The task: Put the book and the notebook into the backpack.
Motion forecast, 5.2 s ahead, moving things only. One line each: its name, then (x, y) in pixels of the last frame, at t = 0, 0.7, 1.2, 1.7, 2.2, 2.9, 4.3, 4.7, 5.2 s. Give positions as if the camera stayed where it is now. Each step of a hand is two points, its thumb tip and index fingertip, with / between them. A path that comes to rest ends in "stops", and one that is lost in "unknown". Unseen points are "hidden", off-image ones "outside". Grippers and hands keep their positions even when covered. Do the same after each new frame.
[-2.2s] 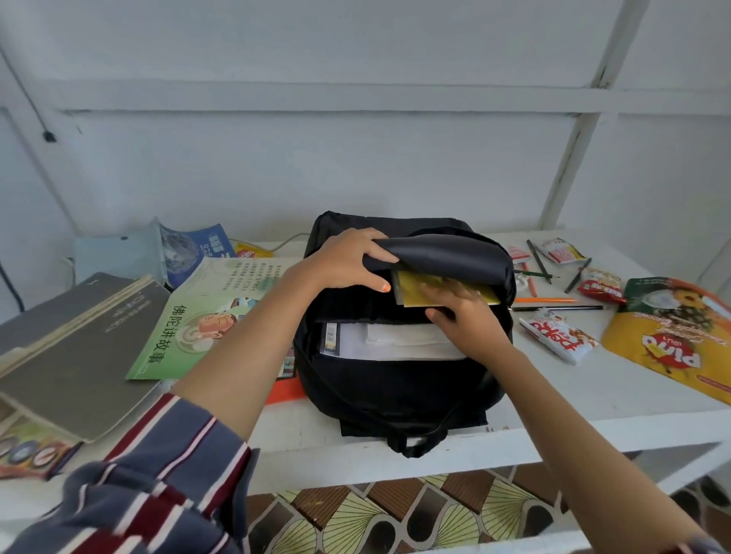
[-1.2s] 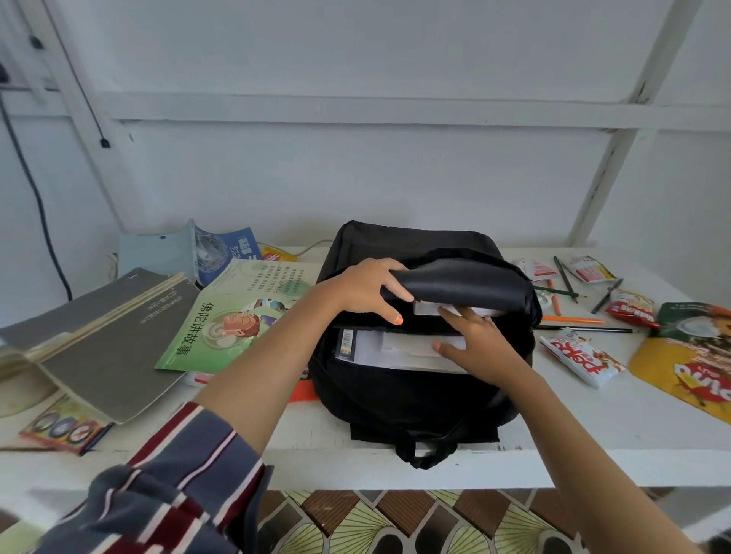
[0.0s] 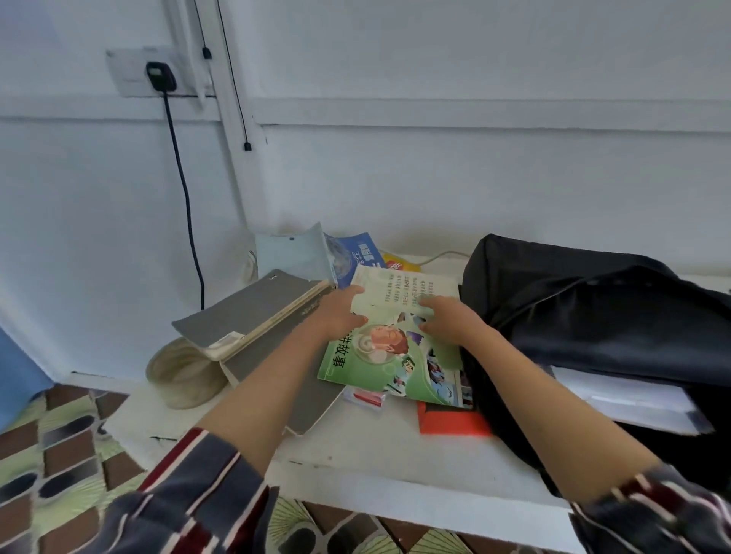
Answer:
black backpack: (611, 360) (611, 360) (611, 360) (611, 360) (611, 360) (611, 360) (599, 367) (584, 356) (590, 364)
green illustrated book: (394, 337) (401, 342) (396, 341) (391, 319) (391, 261) (496, 268) outside outside outside
left hand: (366, 317)/(361, 286) (367, 327)/(366, 284) (371, 304)/(377, 264) (383, 270)/(395, 235) (377, 224)/(383, 185) (441, 246)/(452, 220) (590, 346)/(594, 352) (569, 406)/(576, 406) (583, 338)/(599, 324)
right hand: (417, 318)/(417, 298) (420, 333)/(420, 308) (427, 322)/(428, 297) (431, 302)/(437, 278) (443, 241)/(447, 212) (581, 281)/(589, 249) outside outside outside

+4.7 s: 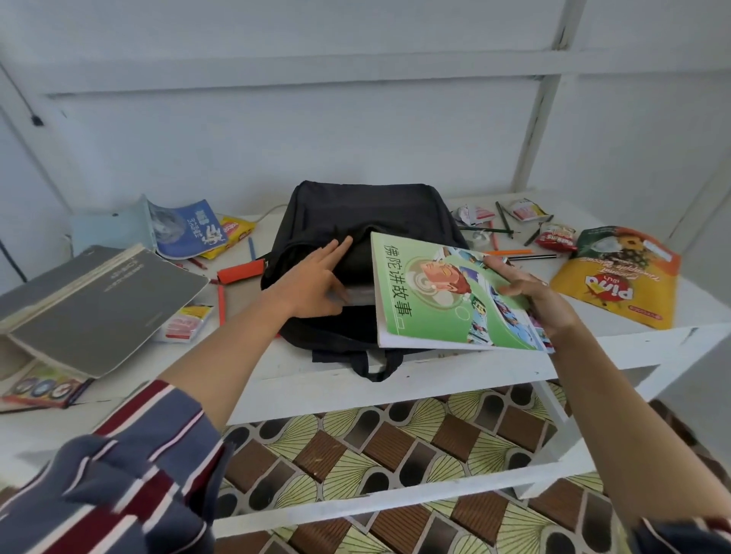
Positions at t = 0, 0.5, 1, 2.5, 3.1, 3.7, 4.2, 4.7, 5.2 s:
black backpack: (363, 265) (369, 270) (366, 273) (372, 276) (373, 279) (298, 232) stops
green illustrated book: (455, 294) (438, 314) (412, 262) (395, 242) (399, 244) hidden hidden hidden hidden
gray notebook: (97, 306) (97, 306) (97, 306) (97, 306) (97, 306) (97, 306) (93, 304) (123, 306) (121, 300)
left hand: (341, 302)/(349, 301) (343, 248)/(357, 236) (356, 219)/(361, 206) (345, 219)/(355, 196) (345, 229)/(355, 210) (242, 230)/(246, 214) (17, 315)/outside (36, 329)/(28, 312) (13, 302)/(10, 285)
right hand: (498, 293)/(479, 261) (482, 300)/(461, 271) (438, 277)/(461, 257) (388, 247)/(386, 239) (385, 259)/(386, 235) (262, 288)/(250, 268) (137, 266)/(123, 246) (142, 258)/(130, 243) (138, 232)/(128, 233)

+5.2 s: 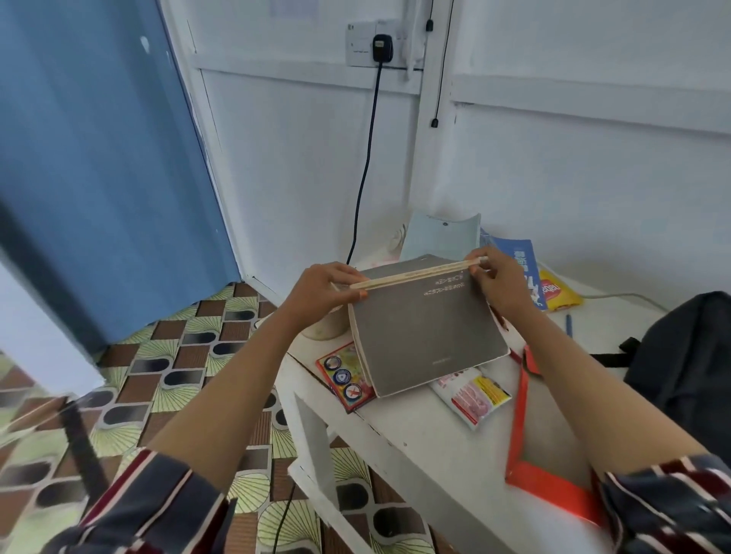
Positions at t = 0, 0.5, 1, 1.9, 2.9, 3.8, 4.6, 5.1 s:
black backpack: (691, 377) (691, 377) (691, 377) (691, 377) (691, 377) outside outside outside
gray notebook: (425, 323) (433, 271) (480, 243) outside outside outside outside outside
left hand: (365, 293)/(370, 276) (371, 226)/(380, 213) (412, 227)/(426, 217) outside outside outside outside outside
right hand: (474, 266)/(465, 263) (513, 212)/(503, 208) (598, 205)/(592, 200) outside unknown

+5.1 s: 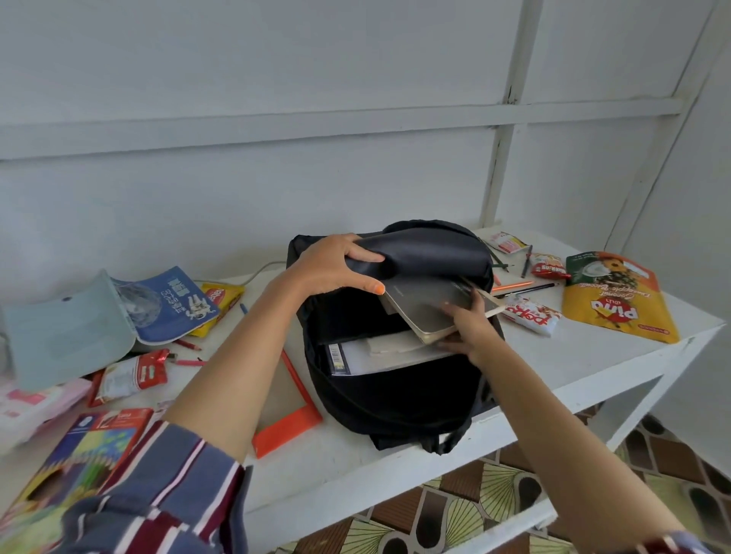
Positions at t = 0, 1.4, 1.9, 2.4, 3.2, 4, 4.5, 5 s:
black backpack: (394, 331) (402, 333) (400, 338) (395, 331) (380, 305) stops
gray notebook: (436, 304) (422, 292) (414, 297) hidden hidden hidden hidden hidden
blue book with pale back cover: (114, 320) (114, 320) (114, 320) (114, 320) (114, 320) (110, 319) (117, 283) (127, 252)
left hand: (389, 289)/(388, 259) (387, 276)/(389, 253) (386, 280)/(388, 259) (377, 343)/(386, 335) (95, 337)/(91, 316) (82, 319)/(84, 298) (82, 294)/(76, 267) (84, 254)/(71, 228)
right hand: (441, 303)/(465, 290) (421, 300)/(409, 283) (417, 296)/(405, 278) (423, 347)/(405, 328) (152, 333)/(145, 310) (133, 310)/(124, 298) (143, 248)/(126, 244) (172, 204)/(158, 203)

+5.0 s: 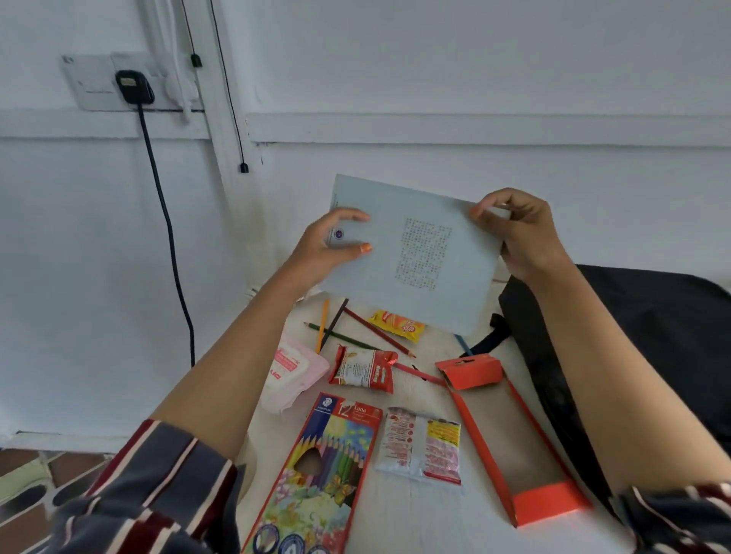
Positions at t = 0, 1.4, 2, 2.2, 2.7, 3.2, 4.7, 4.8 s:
black backpack: (645, 366) (604, 369) (603, 368) (601, 374) (584, 378) (597, 385) (621, 395) (618, 395)
blue book with pale back cover: (413, 254) outside outside outside outside outside outside outside
left hand: (369, 246)/(369, 219) (668, 424)/(695, 397) (694, 392)/(678, 368) (660, 369)/(668, 373) (659, 451)/(668, 447) (687, 387)/(694, 372) (730, 379)/(728, 337) (729, 376)/(726, 336)
right hand: (469, 211)/(477, 211) outside outside outside outside outside outside outside

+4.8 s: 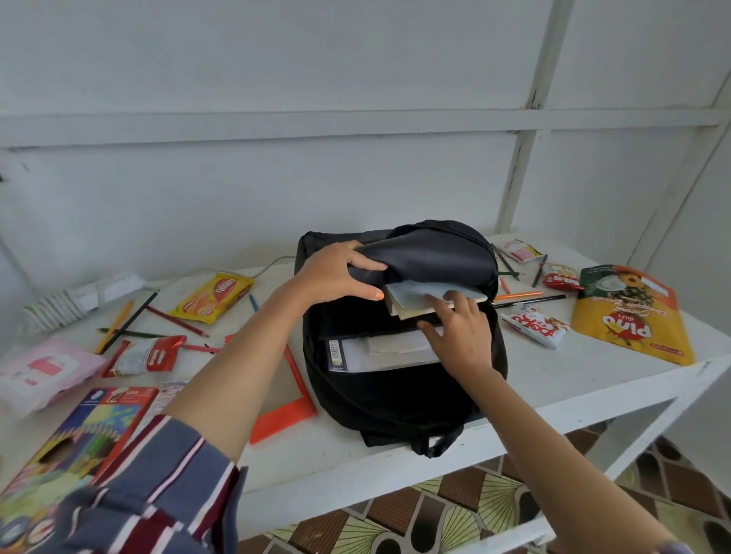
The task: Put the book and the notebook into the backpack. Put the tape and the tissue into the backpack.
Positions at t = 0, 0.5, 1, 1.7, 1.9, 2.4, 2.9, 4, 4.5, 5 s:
roll of clear tape: hidden outside outside outside outside outside outside outside (287, 332) (426, 333)
left hand: (384, 293)/(388, 265) (382, 292)/(387, 263) (384, 291)/(387, 264) (376, 346)/(385, 324) (377, 381)/(381, 361) (294, 299)/(301, 287) outside (6, 414)/outside (303, 355)/(277, 282) (369, 394)/(375, 371)
right hand: (420, 319)/(428, 292) (395, 321)/(406, 285) (394, 318)/(405, 283) (398, 367)/(400, 324) (398, 389)/(393, 350) (339, 397)/(309, 372) (12, 499)/outside (22, 413)/(32, 352) (299, 357)/(310, 299) (435, 355)/(431, 301)

